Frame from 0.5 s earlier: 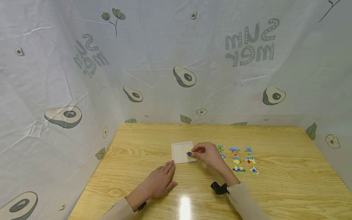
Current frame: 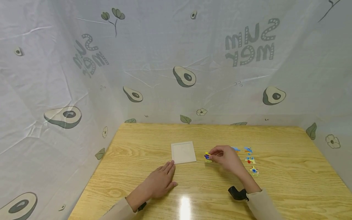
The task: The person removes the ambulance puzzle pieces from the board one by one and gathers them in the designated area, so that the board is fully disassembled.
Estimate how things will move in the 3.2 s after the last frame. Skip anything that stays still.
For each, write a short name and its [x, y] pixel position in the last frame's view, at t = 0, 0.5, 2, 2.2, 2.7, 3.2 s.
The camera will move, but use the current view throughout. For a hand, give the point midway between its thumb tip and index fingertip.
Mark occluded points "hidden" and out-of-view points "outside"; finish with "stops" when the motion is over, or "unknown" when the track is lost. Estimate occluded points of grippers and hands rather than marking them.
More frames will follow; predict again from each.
yellow and blue puzzle piece: [208, 157] [221, 163] [224, 166] stops
right hand: [212, 156] [224, 162] [227, 167] stops

